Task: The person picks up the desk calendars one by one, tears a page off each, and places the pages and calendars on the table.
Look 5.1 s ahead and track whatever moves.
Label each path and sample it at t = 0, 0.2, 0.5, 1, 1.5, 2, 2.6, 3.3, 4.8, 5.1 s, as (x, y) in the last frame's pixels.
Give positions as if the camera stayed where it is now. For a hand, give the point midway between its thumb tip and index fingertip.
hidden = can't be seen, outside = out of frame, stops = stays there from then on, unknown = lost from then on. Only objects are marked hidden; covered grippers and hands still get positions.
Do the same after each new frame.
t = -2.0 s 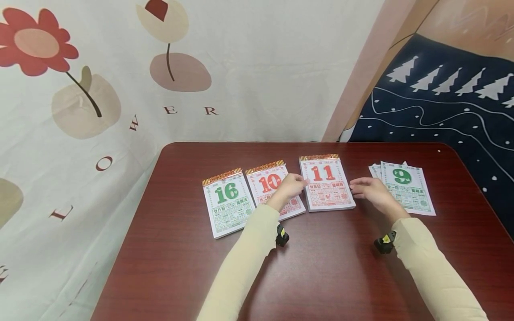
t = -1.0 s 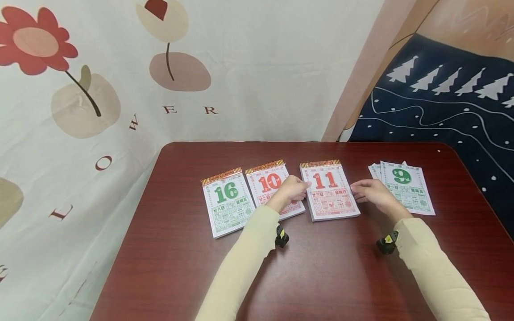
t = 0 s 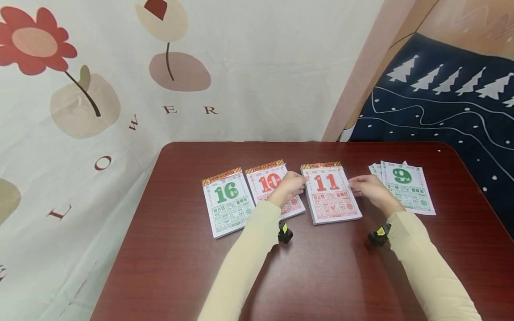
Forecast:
tear-off desk calendar with gold binding: (330, 193) (331, 194) (333, 197) (334, 200) (335, 199) (335, 197) (335, 187) (335, 181) (316, 174) (314, 173)
calendar page with red 11: (332, 194) (333, 196) (333, 198) (335, 201) (336, 201) (336, 199) (336, 190) (336, 183) (318, 175) (316, 173)
left hand: (302, 179) (302, 181) (301, 181) (303, 183) (302, 176) (300, 171) (299, 161) (297, 155) (285, 158) (283, 157)
right hand: (343, 182) (344, 184) (344, 186) (344, 189) (347, 186) (347, 182) (350, 171) (349, 162) (337, 167) (330, 174)

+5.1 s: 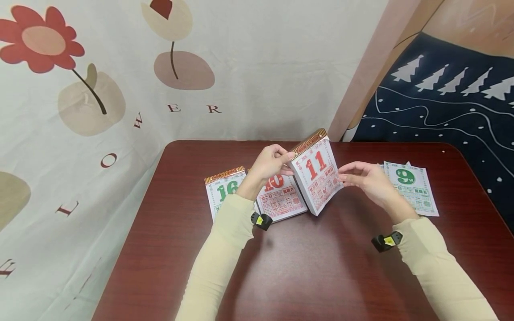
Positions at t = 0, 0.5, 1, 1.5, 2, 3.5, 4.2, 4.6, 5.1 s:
right hand: (332, 174) (322, 181) (312, 189) (309, 195) (308, 197) (309, 200) (314, 198) (316, 197) (321, 193)

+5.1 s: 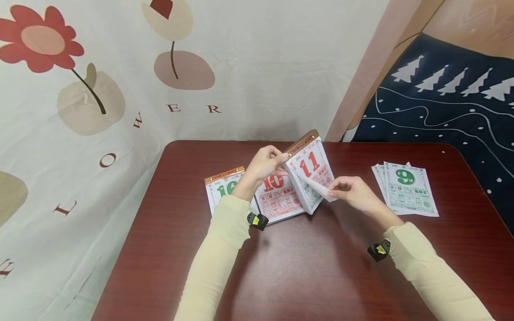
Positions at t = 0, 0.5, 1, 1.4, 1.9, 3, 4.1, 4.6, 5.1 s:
tear-off desk calendar with gold binding: (308, 171) (309, 174) (311, 175) (312, 177) (313, 177) (312, 178) (308, 181) (309, 184) (308, 186)
calendar page with red 11: (314, 171) (317, 173) (320, 174) (321, 175) (323, 175) (322, 176) (343, 167) (351, 165) (357, 165)
left hand: (280, 157) (280, 158) (281, 160) (282, 161) (284, 162) (283, 163) (277, 164) stops
right hand: (322, 193) (329, 186) (333, 184) (336, 184) (339, 184) (337, 184) (364, 175) (375, 173) (384, 173)

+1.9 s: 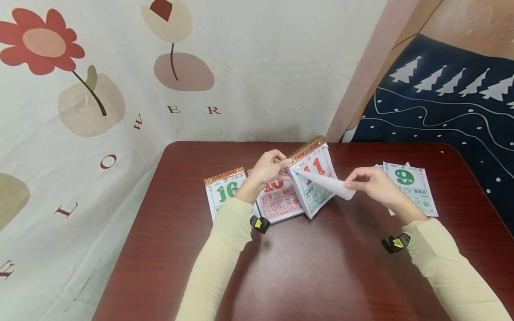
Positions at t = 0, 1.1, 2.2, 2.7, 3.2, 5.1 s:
tear-off desk calendar with gold binding: (312, 177) (312, 178) (308, 182) (309, 184) (308, 186) (304, 187)
calendar page with red 11: (322, 176) (322, 176) (342, 167) (350, 166) (357, 165) (444, 173)
left hand: (283, 162) (282, 164) (277, 165) (276, 165) stops
right hand: (338, 184) (337, 184) (364, 175) (374, 173) (383, 173) (479, 182)

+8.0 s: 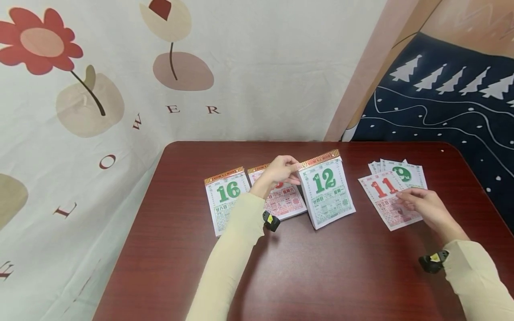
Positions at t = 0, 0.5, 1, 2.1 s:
left hand: (295, 167) (297, 172) (295, 173) (288, 174)
right hand: (392, 195) (385, 194) (380, 193) (380, 193)

